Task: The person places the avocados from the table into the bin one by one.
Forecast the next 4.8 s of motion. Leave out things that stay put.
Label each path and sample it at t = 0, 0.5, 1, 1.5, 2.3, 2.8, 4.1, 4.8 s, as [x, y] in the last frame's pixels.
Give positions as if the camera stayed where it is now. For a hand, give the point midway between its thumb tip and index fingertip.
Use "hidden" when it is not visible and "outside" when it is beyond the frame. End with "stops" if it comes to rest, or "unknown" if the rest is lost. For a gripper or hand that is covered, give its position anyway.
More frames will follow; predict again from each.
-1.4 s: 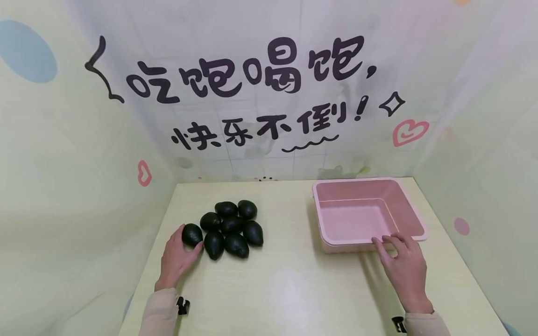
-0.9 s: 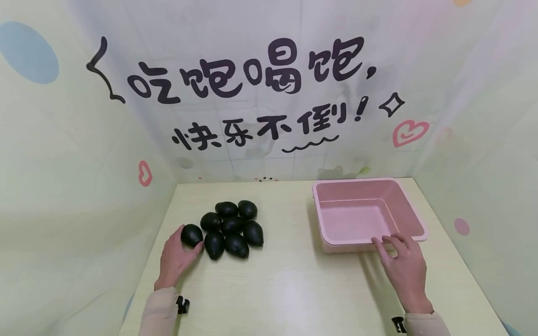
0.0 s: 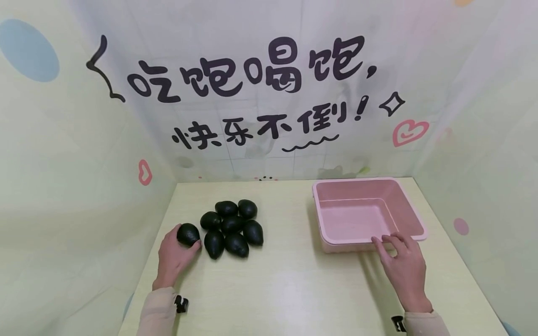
dark green avocado: [188, 235] [191, 232] [194, 229] [195, 227] [201, 223] [204, 221] [214, 215] [220, 213]
left hand: [182, 232] [184, 229] [188, 227] [189, 225] [196, 222] [199, 220] [211, 213] [216, 212]

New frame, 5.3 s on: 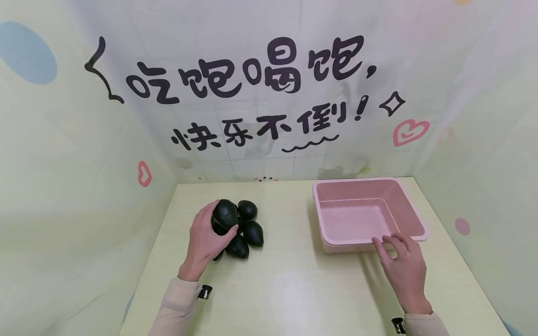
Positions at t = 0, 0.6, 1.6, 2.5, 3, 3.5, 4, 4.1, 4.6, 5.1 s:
dark green avocado: [225, 215] [230, 214] [239, 215] [249, 214] [258, 214] [264, 213] [270, 213] [271, 214] [277, 214] [283, 215]
left hand: [220, 213] [226, 213] [236, 213] [247, 212] [255, 211] [261, 213] [266, 214] [268, 214] [273, 215] [279, 215]

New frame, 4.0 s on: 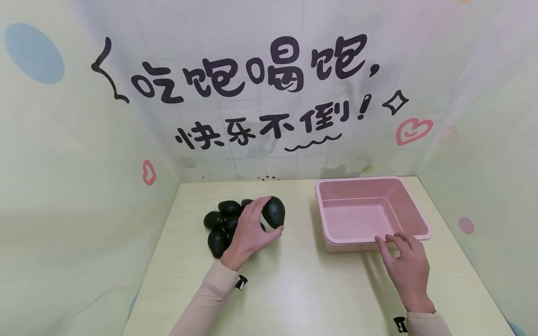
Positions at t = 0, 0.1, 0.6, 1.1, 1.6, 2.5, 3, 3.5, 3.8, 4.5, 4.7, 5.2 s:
dark green avocado: [273, 212] [274, 213] [280, 214] [287, 215] [296, 217] [315, 216] [328, 216] [346, 214] [354, 214] [365, 221] [341, 213] [341, 213]
left hand: [269, 213] [270, 213] [276, 213] [282, 213] [291, 214] [308, 214] [320, 213] [331, 210] [338, 210] [349, 216] [349, 216] [342, 214]

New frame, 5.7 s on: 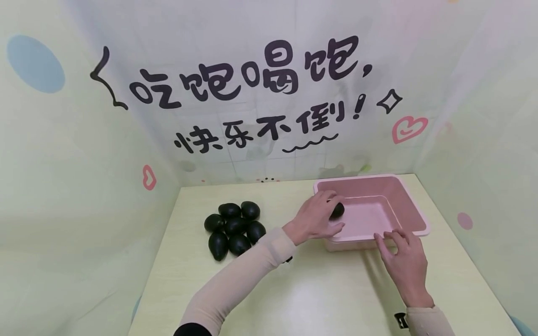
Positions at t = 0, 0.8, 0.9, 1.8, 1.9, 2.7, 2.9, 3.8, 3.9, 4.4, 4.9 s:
left hand: [335, 211] [326, 204] [324, 204] [315, 209] [314, 209] [300, 213] [294, 215] [281, 217] [280, 217] [275, 216] [272, 217]

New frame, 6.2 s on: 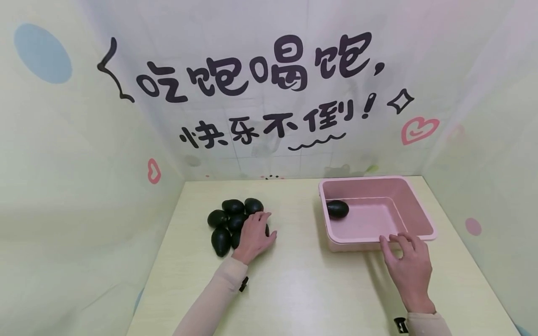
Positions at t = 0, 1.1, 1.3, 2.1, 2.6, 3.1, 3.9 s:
dark green avocado: [260, 230] [259, 232] [260, 232] [262, 229] [265, 225] [269, 220] [276, 213]
left hand: [265, 222] [260, 231] [260, 231] [263, 227] [266, 223] [270, 218] [277, 212]

